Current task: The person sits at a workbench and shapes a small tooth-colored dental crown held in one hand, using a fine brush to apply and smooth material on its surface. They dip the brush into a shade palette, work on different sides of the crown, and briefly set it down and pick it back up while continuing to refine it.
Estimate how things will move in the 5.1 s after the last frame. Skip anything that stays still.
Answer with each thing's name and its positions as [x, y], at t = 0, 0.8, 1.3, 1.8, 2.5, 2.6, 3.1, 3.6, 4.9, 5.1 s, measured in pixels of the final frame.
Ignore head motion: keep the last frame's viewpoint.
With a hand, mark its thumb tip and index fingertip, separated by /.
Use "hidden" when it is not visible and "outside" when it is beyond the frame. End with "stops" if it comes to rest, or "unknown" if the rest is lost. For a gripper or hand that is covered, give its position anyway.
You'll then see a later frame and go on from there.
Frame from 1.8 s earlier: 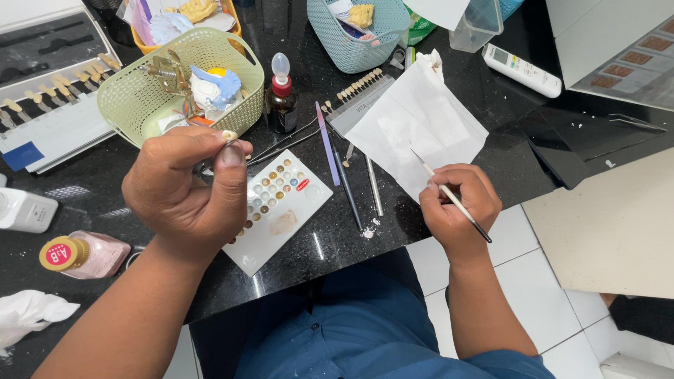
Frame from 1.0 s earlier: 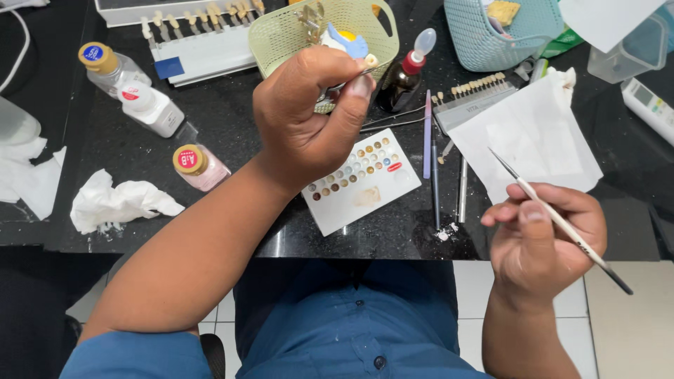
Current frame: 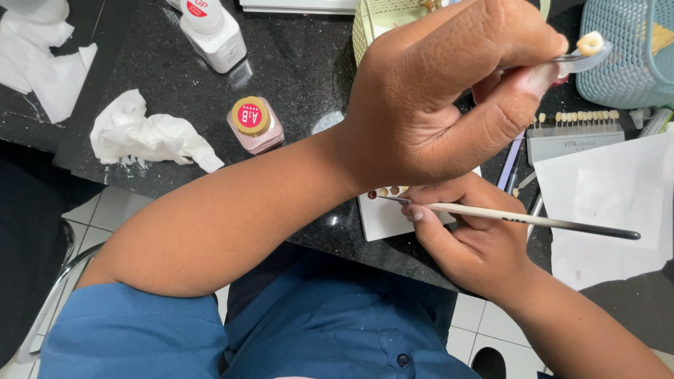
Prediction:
small tooth-colored dental crown: [590, 44] [605, 57] [611, 60] [613, 64] [563, 160] [552, 184] [519, 220] [522, 242] [522, 255] [521, 255]
fine white-handled brush: [510, 217] [481, 230] [479, 230] [478, 231] outside outside outside outside [673, 329] [672, 330]
curved metal tweezers: [548, 61] [574, 71] [578, 73] [582, 77] [545, 161] [538, 171] [509, 215] [512, 239] [511, 250] [510, 250]
left hand: [540, 70]/[557, 51] [520, 89]/[549, 77] [519, 91]/[552, 83] [518, 95]/[547, 91] [534, 162]/[550, 152] [529, 190]/[542, 177] [498, 219]/[506, 210] [494, 235]/[494, 230] [488, 244]/[489, 244] [486, 246]/[486, 246]
right hand: [416, 209]/[413, 198] [402, 214]/[399, 200] [402, 217]/[399, 204] [400, 218]/[398, 204] outside outside [614, 269]/[654, 255] [588, 281]/[622, 277] [582, 289]/[610, 282] [582, 289]/[611, 288]

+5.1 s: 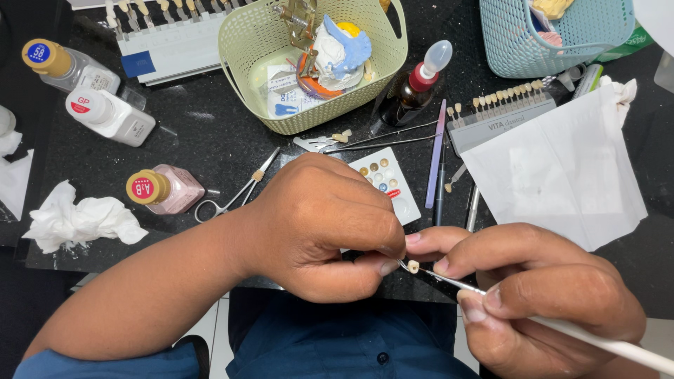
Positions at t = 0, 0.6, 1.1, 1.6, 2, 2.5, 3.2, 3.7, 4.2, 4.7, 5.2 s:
small tooth-colored dental crown: [413, 266] [412, 268] [412, 269] [411, 268] [375, 172] [388, 160] [383, 183] [375, 173] [405, 247] [399, 259] [402, 264]
fine white-handled brush: [553, 322] [548, 320] [549, 320] [552, 313] [483, 234] [400, 243] [434, 234] [461, 227] [589, 260] [564, 300] [548, 319]
curved metal tweezers: [402, 263] [401, 264] [401, 266] [400, 265] [297, 159] [338, 155] [338, 170] [330, 164] [366, 220] [388, 256] [392, 261]
left hand: [381, 262]/[376, 264] [380, 262]/[376, 263] [381, 263]/[369, 264] [381, 263]/[372, 263] [341, 178]/[342, 174] [352, 170]/[348, 177] [339, 184]/[340, 197] [335, 181]/[337, 185] [378, 244]/[375, 241] [374, 258]/[375, 252] [377, 258]/[382, 256]
right hand: [473, 291]/[494, 286] [472, 288]/[493, 280] [469, 286]/[494, 281] [477, 286]/[505, 275] [385, 213]/[399, 207] [327, 236]/[325, 228] [345, 246]/[336, 236] [366, 222]/[367, 209] [497, 245]/[541, 225] [475, 277]/[512, 270] [462, 293]/[496, 279]

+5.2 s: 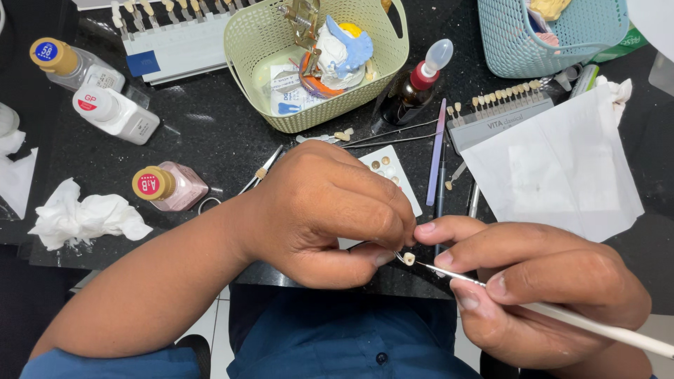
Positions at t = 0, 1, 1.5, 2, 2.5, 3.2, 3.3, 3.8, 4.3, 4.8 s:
fine white-handled brush: [553, 312] [548, 315] [544, 314] [543, 313] [539, 318] [540, 323] [537, 325] [529, 326] stops
left hand: [384, 254]/[389, 251] [386, 257]/[385, 252] [384, 257]/[384, 253] [382, 257]/[381, 253] [380, 262]/[375, 255] [381, 263]/[376, 257] [380, 264]/[374, 258] stops
right hand: [467, 288]/[502, 273] [458, 286]/[496, 272] [459, 290]/[495, 273] [462, 291]/[494, 273] [459, 297]/[492, 275] [459, 298]/[496, 287] [457, 298]/[493, 289] [448, 298]/[487, 293] stops

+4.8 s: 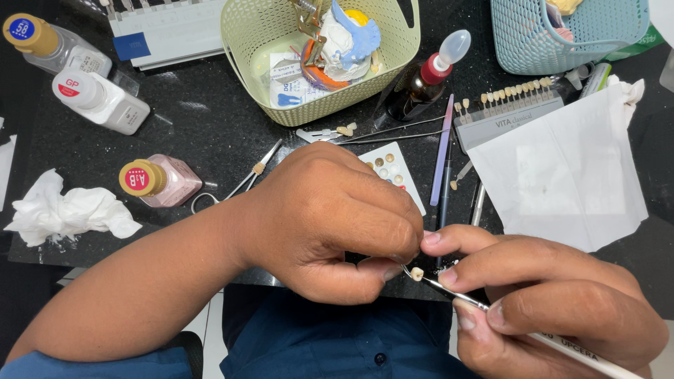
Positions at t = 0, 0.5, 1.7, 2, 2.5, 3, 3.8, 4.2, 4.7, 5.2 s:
small tooth-colored dental crown: [417, 274] [418, 276] [415, 278] [415, 278] [415, 279] [414, 279] [416, 279] [415, 271] [424, 230] [399, 121]
fine white-handled brush: [548, 340] [548, 341] [541, 342] [537, 341] [537, 342] [535, 342] [534, 341] [561, 313] [618, 245] [428, 272]
curved metal tweezers: [406, 271] [408, 272] [405, 274] [405, 274] [405, 275] [404, 275] [406, 275] [408, 253] [411, 227] [354, 129]
right hand: [459, 308]/[502, 305] [460, 305]/[502, 303] [459, 307]/[497, 305] [459, 304]/[496, 305] [462, 305]/[499, 306] [459, 308]/[497, 306] [458, 305]/[498, 306] [479, 285]/[512, 282] [541, 218]/[582, 200] [342, 244]/[342, 237]

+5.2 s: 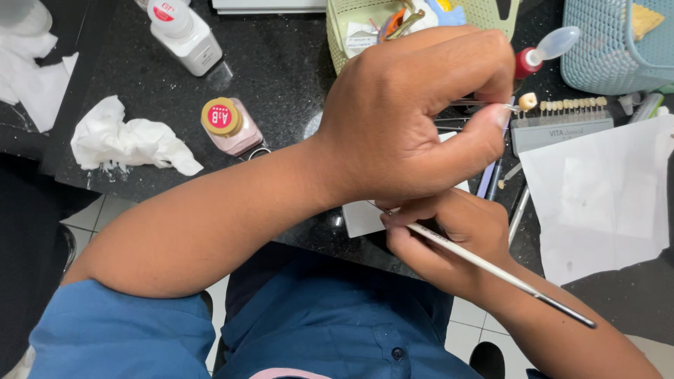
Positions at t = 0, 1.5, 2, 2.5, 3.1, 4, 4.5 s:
small tooth-colored dental crown: [528, 101] [541, 137] [531, 178] [513, 193] [495, 204] [492, 219] [492, 220]
fine white-handled brush: [480, 263] [591, 197] outside [654, 302] [630, 300] [621, 304] [627, 306]
curved metal tweezers: [472, 103] [520, 137] [517, 182] [459, 203] [490, 215] hidden hidden
left hand: [483, 115]/[464, 117] [497, 143]/[483, 130] [510, 187]/[504, 178] [500, 208]/[487, 203] [491, 220]/[475, 219] [492, 234]/[475, 228] [492, 236]/[477, 230]
right hand: [392, 224]/[396, 216] [508, 190]/[526, 186] [609, 228]/[640, 223] [560, 250]/[618, 243] [543, 266]/[605, 250] [543, 284]/[594, 262] [545, 277]/[609, 258]

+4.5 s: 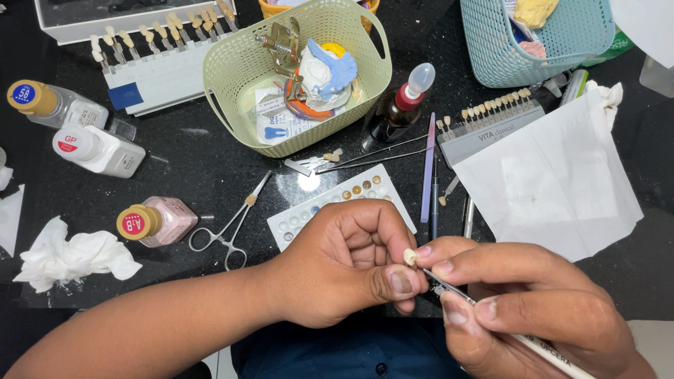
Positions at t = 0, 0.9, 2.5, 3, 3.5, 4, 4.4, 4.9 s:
small tooth-colored dental crown: [410, 257] [411, 255] [414, 262] [414, 263] [414, 263] [414, 263] [414, 265] [413, 240]
fine white-handled brush: [520, 337] [513, 344] [509, 338] [509, 340] [509, 340] [510, 342] [510, 344] [545, 328]
left hand: [407, 276]/[401, 267] [408, 276]/[398, 266] [408, 281]/[403, 270] [409, 281]/[404, 270] [409, 281]/[404, 270] [408, 282]/[405, 270] [408, 281]/[402, 271] [399, 258]/[401, 262]
right hand: [452, 314]/[495, 290] [440, 302]/[481, 298] [450, 318]/[487, 289] [450, 319]/[487, 294] [453, 318]/[492, 291] [452, 317]/[496, 294] [454, 318]/[495, 296] [477, 296]/[503, 276]

